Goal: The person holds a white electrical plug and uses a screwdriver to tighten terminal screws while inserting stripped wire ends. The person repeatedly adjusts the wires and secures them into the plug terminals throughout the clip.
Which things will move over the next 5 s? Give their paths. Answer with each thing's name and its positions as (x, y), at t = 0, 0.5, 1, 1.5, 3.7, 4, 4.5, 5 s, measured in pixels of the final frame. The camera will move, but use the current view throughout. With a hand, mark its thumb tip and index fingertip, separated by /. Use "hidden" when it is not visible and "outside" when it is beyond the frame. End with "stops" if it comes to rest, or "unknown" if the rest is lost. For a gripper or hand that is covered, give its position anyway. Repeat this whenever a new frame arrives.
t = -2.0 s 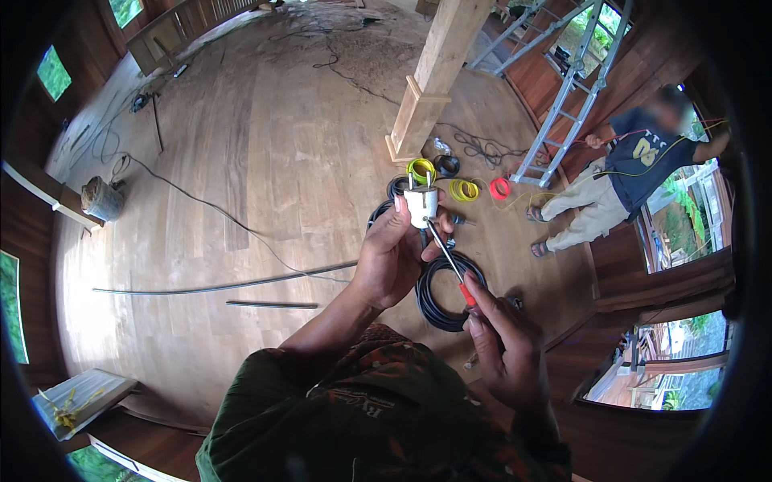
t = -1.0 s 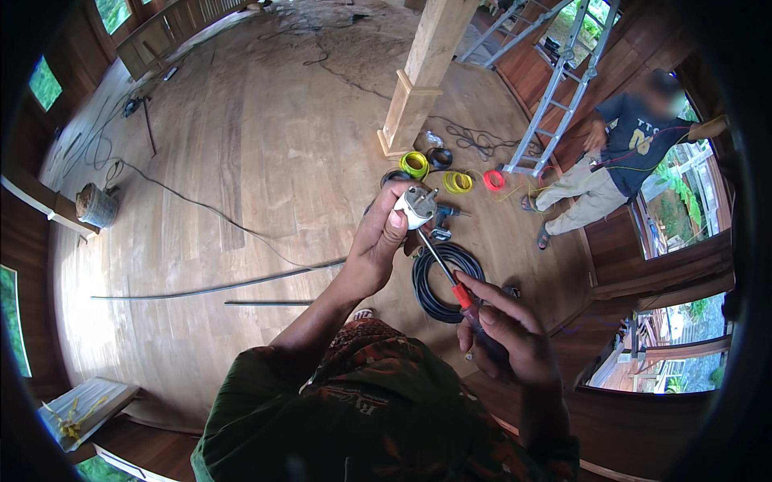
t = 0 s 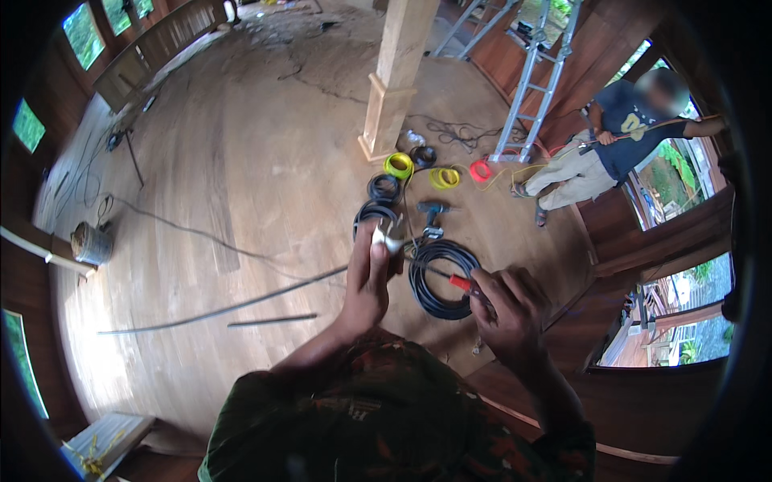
screwdriver with purple and red handle: (463, 284) (443, 291) (447, 276) (443, 281) (433, 321) (435, 316) (441, 307) (441, 309)
white two-pin electrical plug: (386, 237) (375, 214) (377, 211) (377, 218) (393, 261) (397, 251) stops
white plug cover: (385, 243) (377, 222) (378, 219) (375, 226) (388, 266) (392, 257) stops
thin dark grey power cord: (283, 272) (282, 272) (277, 260) (272, 269) (283, 253) (289, 247) stops
left hand: (379, 244)/(394, 230) (353, 212)/(391, 205) (355, 208)/(387, 204) (359, 220)/(385, 211) (390, 257)/(398, 256) (391, 250)/(400, 249) stops
right hand: (474, 295)/(482, 274) (472, 322)/(468, 284) (480, 312)/(471, 279) (476, 314)/(465, 283) (437, 333)/(437, 317) (448, 329)/(441, 328) (452, 329)/(460, 312) (444, 329)/(465, 324)

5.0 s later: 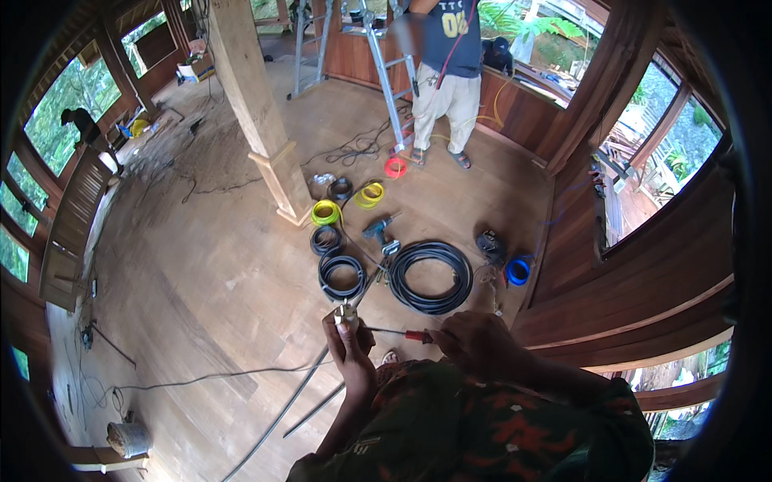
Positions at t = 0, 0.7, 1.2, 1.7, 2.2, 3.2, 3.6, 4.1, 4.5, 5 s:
screwdriver with purple and red handle: (417, 336) (415, 335) (410, 328) (397, 310) (436, 321) (451, 339) (439, 350) (421, 376) (354, 410) (297, 423)
white two-pin electrical plug: (346, 316) (345, 314) (340, 312) (343, 301) (356, 314) (405, 356) (404, 357) (376, 374) (318, 419) (319, 445)
white plug cover: (346, 323) (345, 320) (340, 318) (346, 304) (359, 318) (408, 359) (406, 361) (378, 378) (323, 422) (323, 446)
thin dark grey power cord: (265, 370) (255, 374) (250, 374) (281, 371) (297, 379) (320, 381) (331, 381) (293, 409) (260, 447) (245, 462)
left hand: (339, 321)/(350, 314) (342, 314)/(351, 314) (336, 311)/(346, 312) (333, 304)/(354, 294) (341, 318)/(366, 306) (399, 363)/(414, 345) (399, 363)/(415, 334) (369, 384)/(381, 371) (308, 425)/(324, 411) (304, 446)/(329, 436)
right hand: (431, 350)/(447, 334) (424, 349)/(436, 326) (426, 340)/(438, 329) (425, 334)/(449, 288) (436, 322)/(437, 250) (428, 353)/(433, 351) (431, 359)/(430, 347) (409, 380)/(405, 376) (333, 421)/(332, 415) (277, 424)/(272, 421)

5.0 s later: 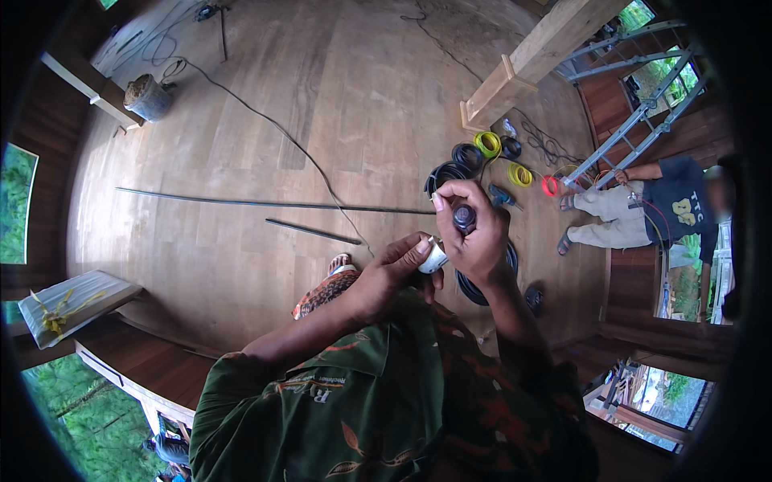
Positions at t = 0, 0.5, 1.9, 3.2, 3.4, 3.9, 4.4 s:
screwdriver with purple and red handle: (464, 218) (490, 231) (577, 248) (572, 238) (573, 242) (520, 253) (401, 266)
white two-pin electrical plug: (431, 253) (455, 261) (546, 283) (527, 268) (524, 272) (460, 251) (345, 207)
white plug cover: (432, 258) (455, 266) hidden hidden hidden hidden hidden
thin dark grey power cord: (330, 190) (342, 198) (386, 230) (390, 215) (392, 217) (365, 198) (350, 154)
left hand: (425, 239)/(444, 257) (451, 252)/(462, 266) (518, 326)/(518, 323) (508, 296)/(502, 304) (505, 286)/(500, 299) (453, 263)/(452, 271) (342, 212)/(344, 220)
right hand: (440, 200)/(447, 194) (461, 209)/(462, 201) (573, 218)/(570, 208) (566, 200)/(559, 194) (563, 206)/(557, 199) (522, 215)/(518, 212) (389, 259)/(386, 263)

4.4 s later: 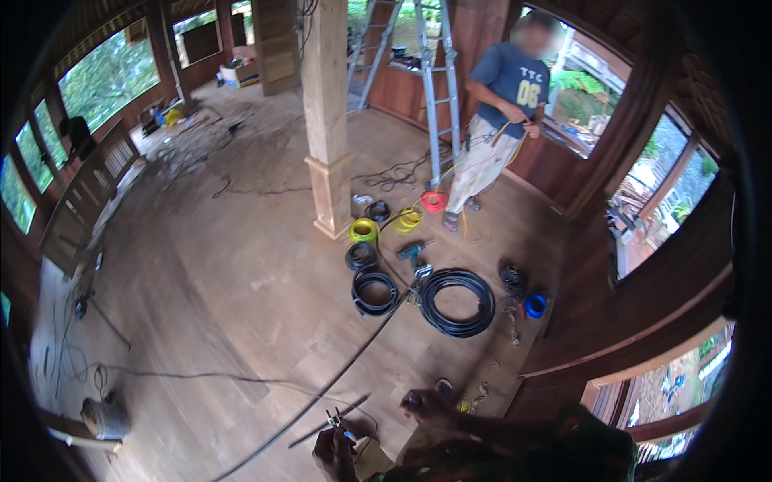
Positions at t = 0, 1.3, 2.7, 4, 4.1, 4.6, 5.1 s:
screwdriver with purple and red handle: (414, 401) outside (352, 478) outside outside outside outside
white two-pin electrical plug: (337, 424) (356, 472) (363, 448) outside outside outside outside
white plug cover: hidden (332, 476) (356, 458) outside stops
thin dark grey power cord: (296, 388) (382, 446) (334, 435) (292, 478) (295, 477) (311, 479) (317, 477)
left hand: (339, 430)/(346, 431) (351, 472)/(350, 476) (359, 452)/(366, 451) outside outside outside outside
right hand: (400, 407)/(402, 410) outside (357, 468)/(351, 469) outside outside outside outside

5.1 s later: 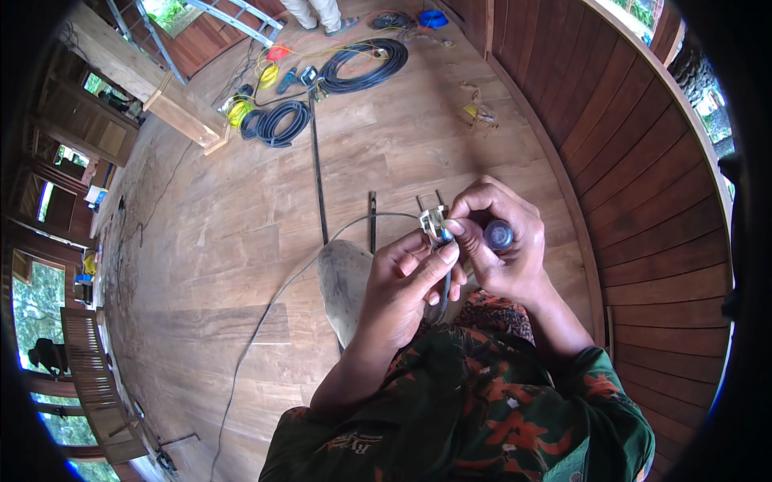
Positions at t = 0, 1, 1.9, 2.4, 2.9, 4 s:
screwdriver with purple and red handle: (498, 236) (575, 183) (549, 167) (483, 158) (497, 165) (477, 154)
white two-pin electrical plug: (435, 223) (454, 227) (453, 227) (445, 228) (455, 237) hidden
thin dark grey power cord: (320, 252) (346, 237) (342, 239) (338, 239) (341, 238) hidden
left hand: (444, 241)/(456, 239) (446, 232)/(463, 262) (455, 234)/(466, 255) (445, 235)/(458, 257) (452, 244)/(462, 269) unknown
right hand: (451, 222)/(459, 216) (688, 116)/(661, 132) (690, 142)/(596, 18) (589, 111)/(488, 26) (631, 90)/(456, 11) (521, 87)/(467, 4)

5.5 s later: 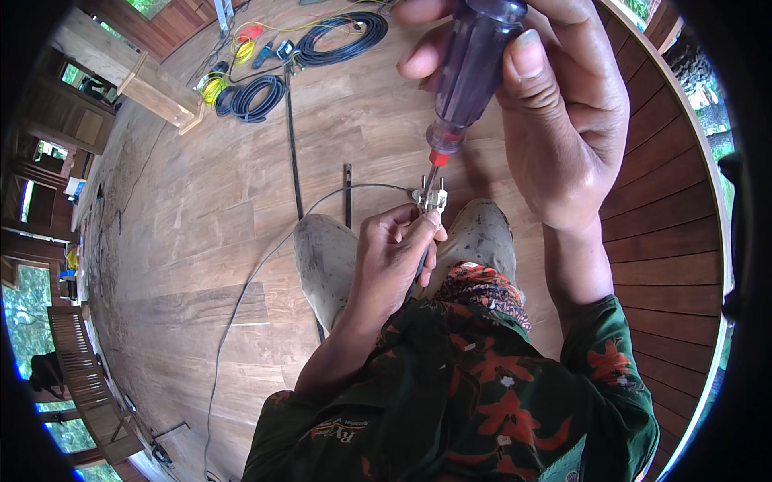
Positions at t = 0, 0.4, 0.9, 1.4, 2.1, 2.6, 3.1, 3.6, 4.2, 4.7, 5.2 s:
screwdriver with purple and red handle: (458, 102) (443, 108) (444, 123) (437, 121) (430, 117) (427, 115) (496, 144) (446, 213) (448, 224) (516, 221) (553, 198)
white two-pin electrical plug: (432, 200) (431, 201) (433, 206) (431, 204) (428, 201) (430, 199) (393, 177) (388, 181) (378, 192) (378, 186) (397, 196)
left hand: (436, 211)/(441, 233) (436, 213)/(440, 236) (434, 215)/(441, 239) (433, 219)/(440, 238) (433, 215)/(440, 234) (434, 215)/(440, 233) (395, 185)/(419, 195) (366, 185)/(389, 159) (342, 198)/(368, 162) (350, 189)/(374, 163) (372, 189)/(395, 173)
right hand: (538, 28)/outside (495, 41)/outside (486, 42)/outside (465, 73)/outside (469, 62)/outside (472, 12)/outside (437, 156)/(460, 135) (409, 217)/(413, 213) (408, 233)/(410, 226) (585, 148)/(551, 175) (724, 183)/(681, 191)

